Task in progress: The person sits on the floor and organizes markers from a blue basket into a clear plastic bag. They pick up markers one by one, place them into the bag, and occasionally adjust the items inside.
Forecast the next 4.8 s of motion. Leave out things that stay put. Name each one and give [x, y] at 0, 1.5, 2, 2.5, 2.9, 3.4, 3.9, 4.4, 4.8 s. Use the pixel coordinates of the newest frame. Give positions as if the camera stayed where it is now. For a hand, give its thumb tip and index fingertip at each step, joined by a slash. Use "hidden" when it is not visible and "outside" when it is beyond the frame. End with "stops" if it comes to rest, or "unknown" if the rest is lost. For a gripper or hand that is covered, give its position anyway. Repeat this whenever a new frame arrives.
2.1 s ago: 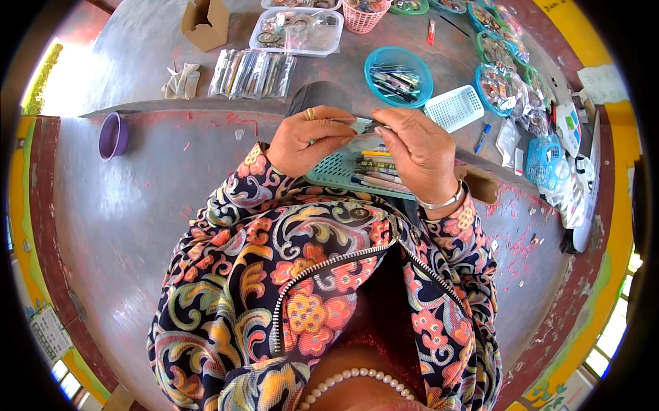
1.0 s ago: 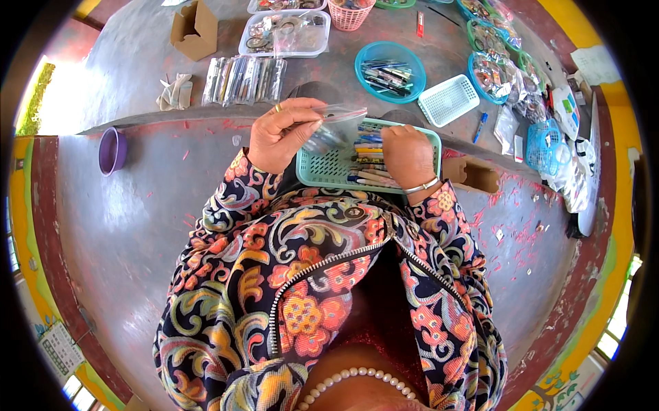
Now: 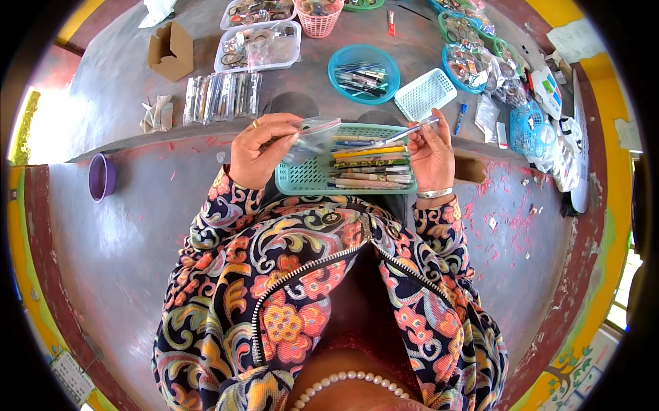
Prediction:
blue and white pen: [409, 130] [364, 103] hidden hidden hidden hidden hidden hidden hidden
white pen: hidden hidden hidden hidden hidden hidden [377, 154] [379, 153] [398, 129]
left hand: [289, 139]/[295, 133] [300, 150]/[309, 144] [301, 145]/[308, 139] [297, 143]/[305, 138] stops
right hand: [429, 127]/[433, 108] [403, 90]/[401, 62] [331, 124]/[322, 109] [344, 115]/[331, 100] [378, 133]/[377, 135] [389, 151]/[387, 145] [396, 156]/[395, 145] [396, 155]/[398, 148] [440, 137]/[435, 129]

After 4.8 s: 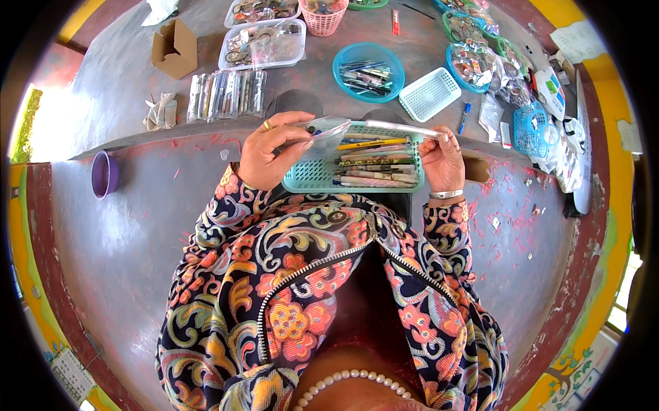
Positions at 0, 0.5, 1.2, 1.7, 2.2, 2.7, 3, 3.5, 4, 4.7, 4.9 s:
white pen: [404, 128] [422, 126] [369, 120] hidden hidden hidden hidden hidden hidden hidden hidden
yellow pen: [372, 144] [372, 144] [372, 144] [372, 144] [372, 144] [372, 144] [372, 144] [358, 154] [377, 131] [431, 134] [428, 125]
right hand: [446, 136]/[441, 129] [453, 138]/[449, 126] [408, 122]/[406, 100] [341, 139]/[330, 126] [373, 143]/[374, 142] [374, 151]/[372, 145] [370, 152]/[370, 144] [377, 155]/[374, 148] [390, 141]/[393, 133] [426, 126]/[419, 115] [430, 129]/[421, 113]

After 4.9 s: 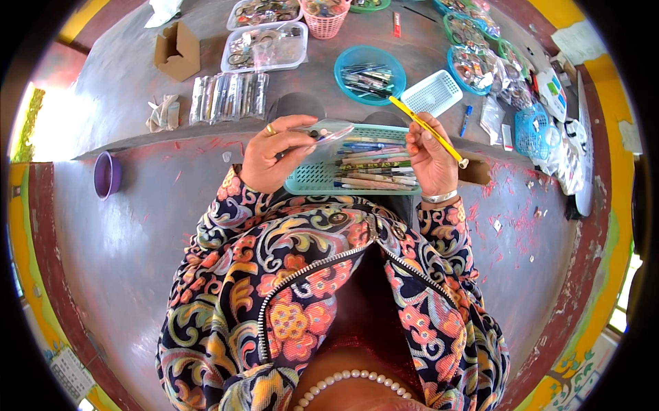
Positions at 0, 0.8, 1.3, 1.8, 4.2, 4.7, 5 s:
yellow pen: [425, 127] [376, 141] [372, 128] [361, 130] hidden hidden hidden
left hand: [306, 149]/[310, 144] [316, 165]/[324, 159] stops
right hand: [430, 131]/[420, 115] [358, 148]/[361, 133] [343, 140]/[351, 130] [342, 137]/[351, 122] [389, 152]/[388, 148] [391, 160]/[387, 153] [387, 165]/[383, 158]

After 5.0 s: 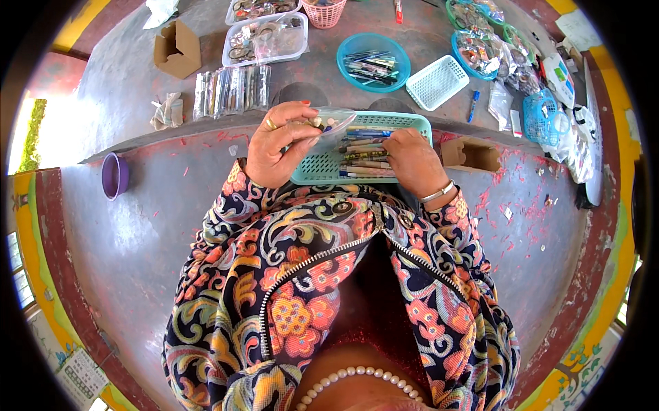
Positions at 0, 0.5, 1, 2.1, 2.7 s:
green patterned pen: [370, 154] [379, 149] [427, 122] [433, 116] [403, 92]
right hand: [393, 153]/[388, 146] [401, 145]/[402, 142] [438, 122]/[431, 121] [426, 125]/[427, 114] [422, 125]/[416, 106]

